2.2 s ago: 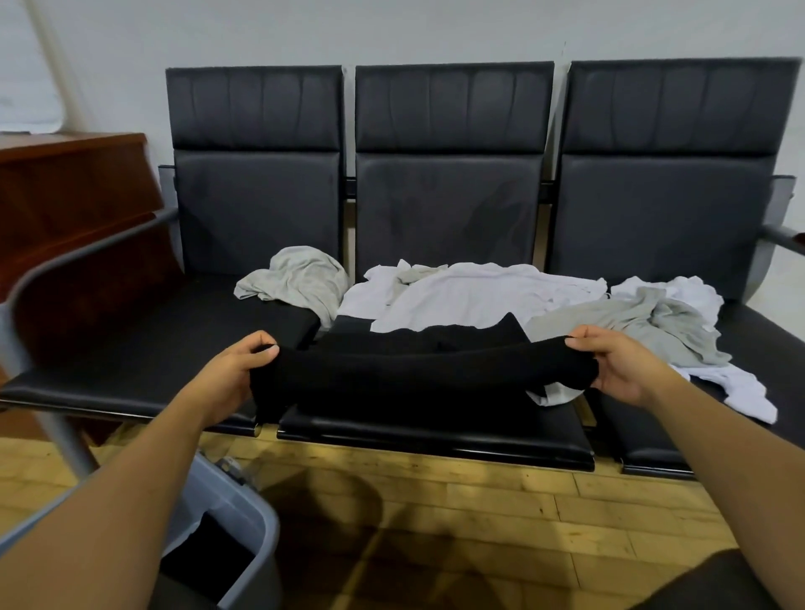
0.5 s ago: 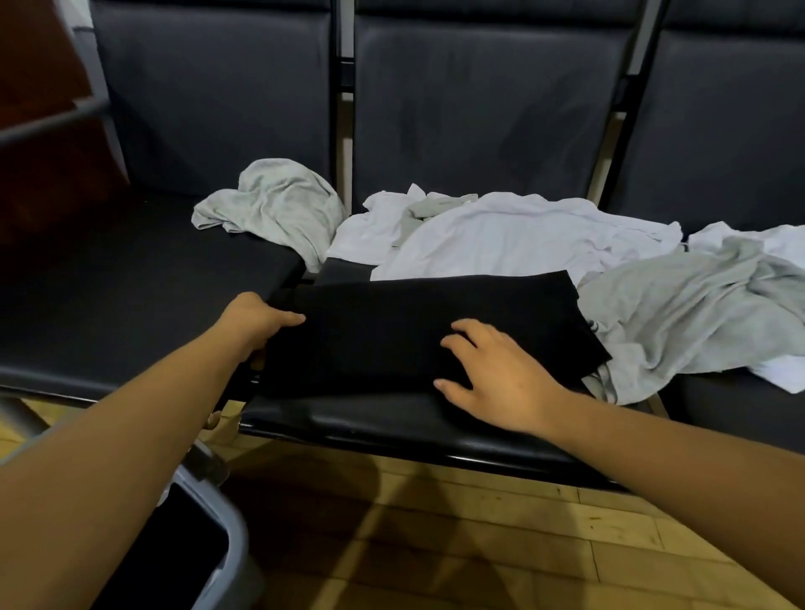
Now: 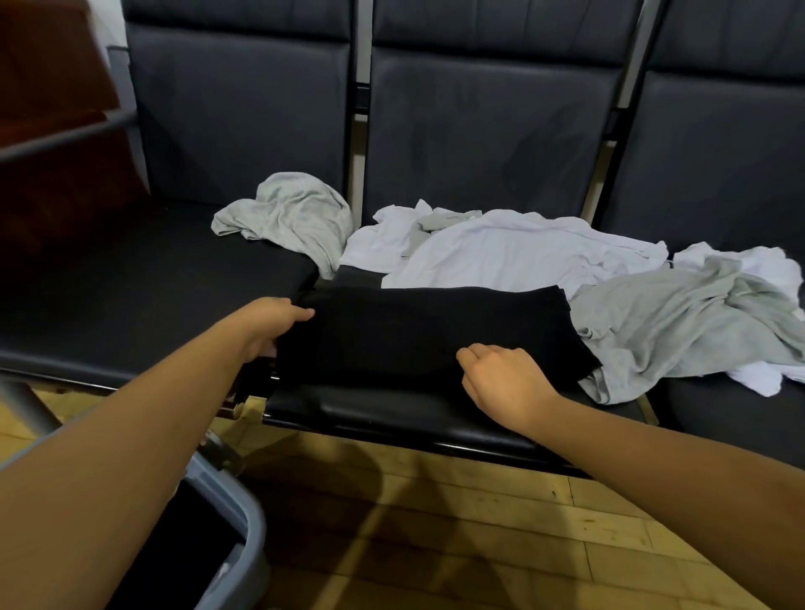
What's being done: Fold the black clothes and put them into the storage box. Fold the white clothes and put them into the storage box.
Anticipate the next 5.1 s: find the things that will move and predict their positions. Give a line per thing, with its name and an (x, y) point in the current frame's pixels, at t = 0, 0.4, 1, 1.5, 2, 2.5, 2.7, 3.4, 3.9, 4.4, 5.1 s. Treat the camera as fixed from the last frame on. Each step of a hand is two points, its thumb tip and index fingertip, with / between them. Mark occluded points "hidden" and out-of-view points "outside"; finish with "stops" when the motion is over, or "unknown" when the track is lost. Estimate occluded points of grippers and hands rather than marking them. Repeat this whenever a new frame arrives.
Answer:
black garment: (430, 336) (394, 362) (441, 373) (462, 364) (473, 369) (469, 362) (430, 317) (85, 492) (151, 579) (206, 549) (206, 549)
left hand: (318, 314)/(304, 313) (271, 319)/(275, 317) (492, 295)/(491, 291) (411, 335)/(398, 346) (444, 358)/(421, 370) (468, 323)/(472, 329) (411, 297)/(428, 292) outside/(18, 507) outside/(87, 602) (35, 526)/(45, 529) (369, 324)/(373, 319)
right hand: (471, 381)/(471, 376) (405, 394)/(402, 372) (529, 312)/(482, 338) (528, 330)/(534, 338) (545, 370)/(560, 380) (519, 347)/(511, 352) (503, 302)/(466, 319) (103, 446)/(112, 404) (161, 522)/(177, 481) (114, 468)/(145, 468) (474, 311)/(481, 292)

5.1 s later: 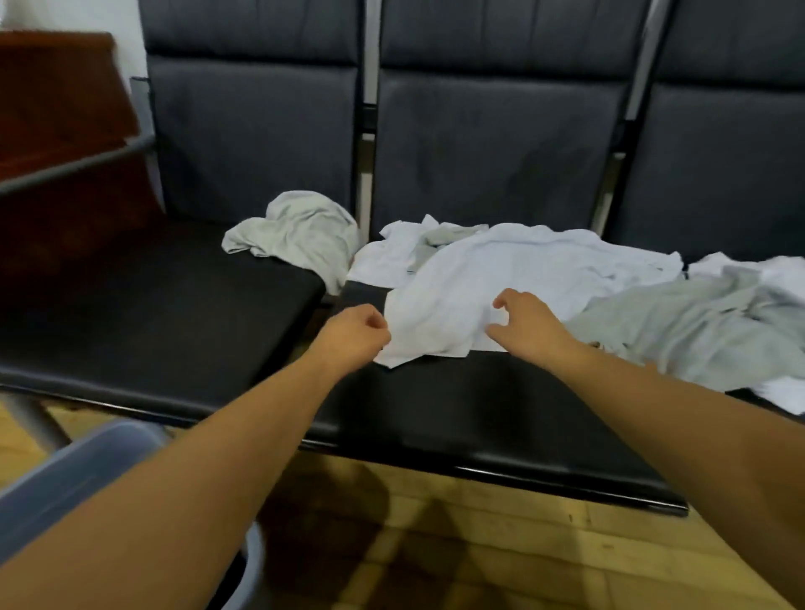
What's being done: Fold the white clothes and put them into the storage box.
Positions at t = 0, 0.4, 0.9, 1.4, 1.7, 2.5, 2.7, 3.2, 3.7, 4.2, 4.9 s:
white garment: (509, 279) (496, 290) (416, 285) (449, 355) (431, 349) (408, 395) (413, 377) (410, 377) (399, 350) (390, 374) (401, 356)
left hand: (381, 338)/(385, 334) (419, 352)/(415, 350) (387, 252)/(398, 261) (505, 358)/(514, 351) (472, 337)/(474, 349) (493, 346)/(503, 367) (469, 316)/(491, 331) (434, 312)/(436, 312) (306, 290)/(310, 311) (310, 323)/(299, 334) (289, 265)/(296, 266)
right hand: (488, 325)/(495, 307) (523, 343)/(522, 347) (531, 248)/(527, 256) (497, 313)/(498, 309) (534, 369)/(569, 387) (504, 393)/(516, 395) (517, 360)/(513, 358) (531, 410)/(517, 396) (438, 293)/(436, 260) (488, 377)/(501, 372) (589, 333)/(578, 331)

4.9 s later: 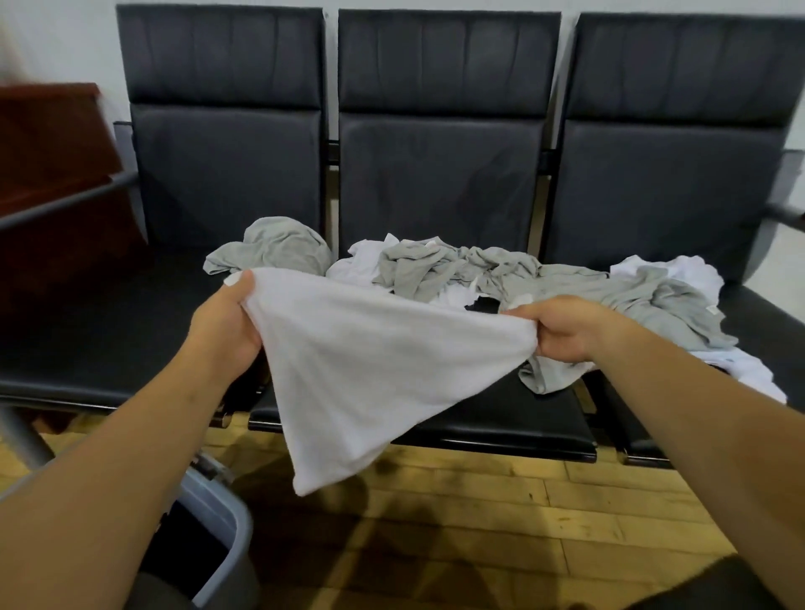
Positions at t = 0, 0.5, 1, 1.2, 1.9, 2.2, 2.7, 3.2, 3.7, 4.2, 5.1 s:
white garment: (371, 365) (404, 348) (430, 255) (428, 272) (425, 297) (408, 266) (420, 209) (412, 344) (405, 394) (404, 363) (397, 371)
left hand: (256, 275)/(263, 277) (290, 226)/(291, 224) (267, 83)/(272, 90) (249, 79)/(263, 81) (262, 171)/(262, 152) (256, 106)/(254, 107) (248, 179)/(250, 175) (262, 320)/(261, 326) (263, 370)/(257, 372) (267, 309)/(270, 313) (301, 346)/(283, 358)
right hand: (503, 317)/(498, 318) (556, 241)/(542, 246) (639, 113)/(626, 122) (638, 129)/(621, 130) (602, 187)/(596, 176) (573, 148)/(577, 145) (599, 175)/(599, 169) (552, 312)/(562, 310) (540, 347)/(529, 347) (519, 305)/(520, 302) (441, 330)/(448, 313)

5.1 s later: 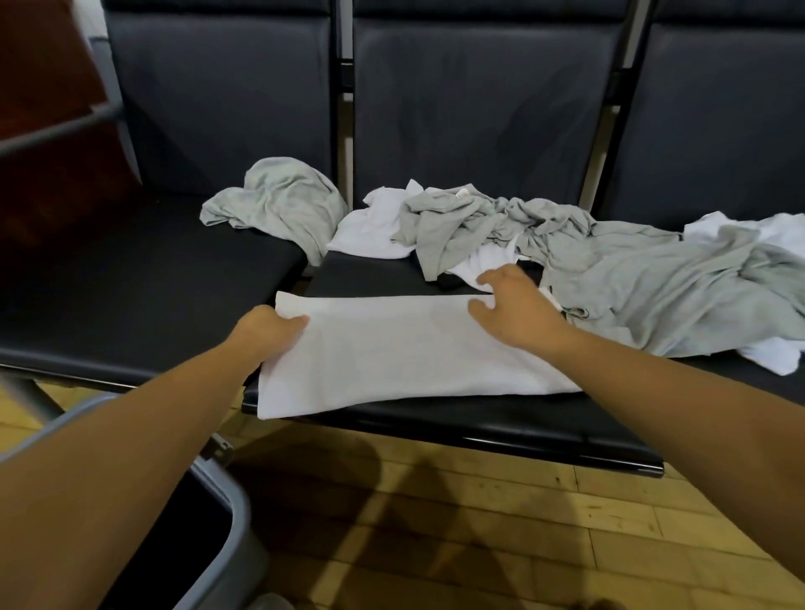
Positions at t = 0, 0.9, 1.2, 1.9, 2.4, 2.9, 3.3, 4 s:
white garment: (415, 350) (393, 351) (367, 362) (421, 364) (425, 359) (386, 329) (177, 349) (96, 570)
left hand: (303, 316)/(284, 329) (269, 314)/(266, 311) (288, 272)/(287, 284) (360, 308)/(365, 316) (364, 329)/(345, 334) (339, 290)/(344, 290) (96, 319)/(110, 317) (22, 581)/(35, 563)
right hand: (472, 303)/(480, 281) (420, 364)/(431, 328) (366, 363)/(377, 339) (447, 317)/(446, 314) (482, 328)/(491, 334) (429, 294)/(427, 296) (229, 272)/(238, 270) (137, 500)/(159, 484)

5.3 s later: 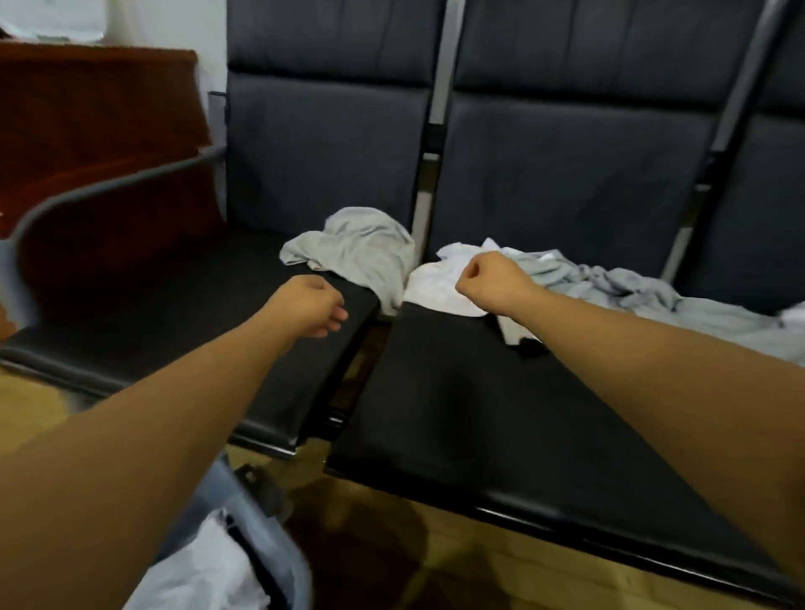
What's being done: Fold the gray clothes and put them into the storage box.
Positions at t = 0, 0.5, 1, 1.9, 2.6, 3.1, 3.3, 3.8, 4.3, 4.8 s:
gray garment: (560, 274) (536, 288) (571, 271) (633, 466) (599, 474) (599, 467) (617, 436) (634, 430) (697, 293) (706, 313)
left hand: (338, 298)/(345, 304) (513, 294)/(492, 273) (537, 262)/(543, 260) (556, 402)/(521, 374) (509, 368)/(499, 382) (485, 370)/(491, 367) (457, 326)/(465, 318) (451, 297)/(458, 287) outside/(511, 38) outside
right hand: (470, 284)/(473, 291) (555, 292)/(564, 256) (601, 244)/(590, 240) (698, 341)/(683, 340) (637, 429)/(650, 413) (668, 430)/(681, 446) (739, 353)/(710, 345) (793, 323)/(745, 324) outside outside

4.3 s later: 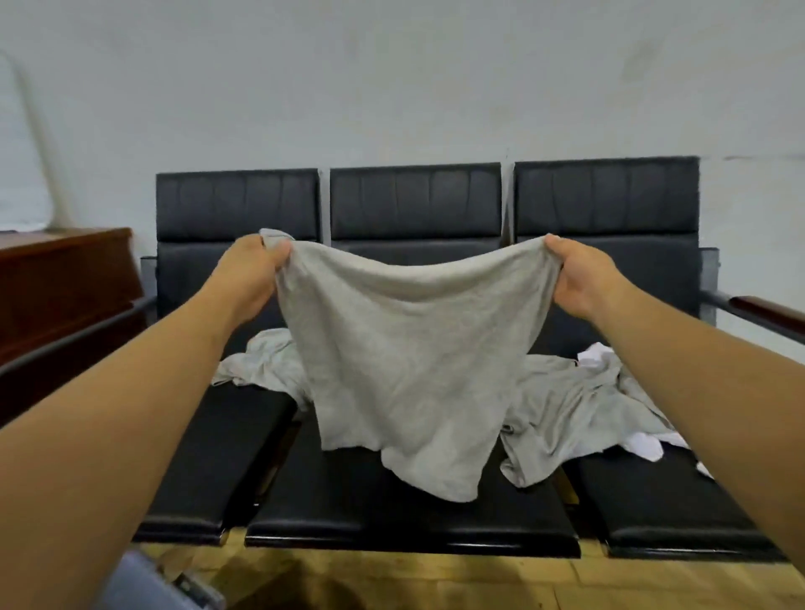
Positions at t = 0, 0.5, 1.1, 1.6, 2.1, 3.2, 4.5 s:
gray garment: (415, 358) (409, 369) (405, 386) (383, 309) (389, 430) (404, 459) (384, 469)
left hand: (292, 241)/(298, 254) (266, 230)/(272, 238) (281, 268)/(280, 276) (264, 280)/(267, 282) (274, 426)/(268, 448) (291, 398)/(291, 407) (295, 434)/(285, 434)
right hand: (542, 241)/(534, 244) (555, 242)/(552, 250) (514, 269)/(516, 265) (512, 263)/(512, 257) (506, 408)/(513, 405) (503, 393)/(510, 398) (409, 471)/(412, 450)

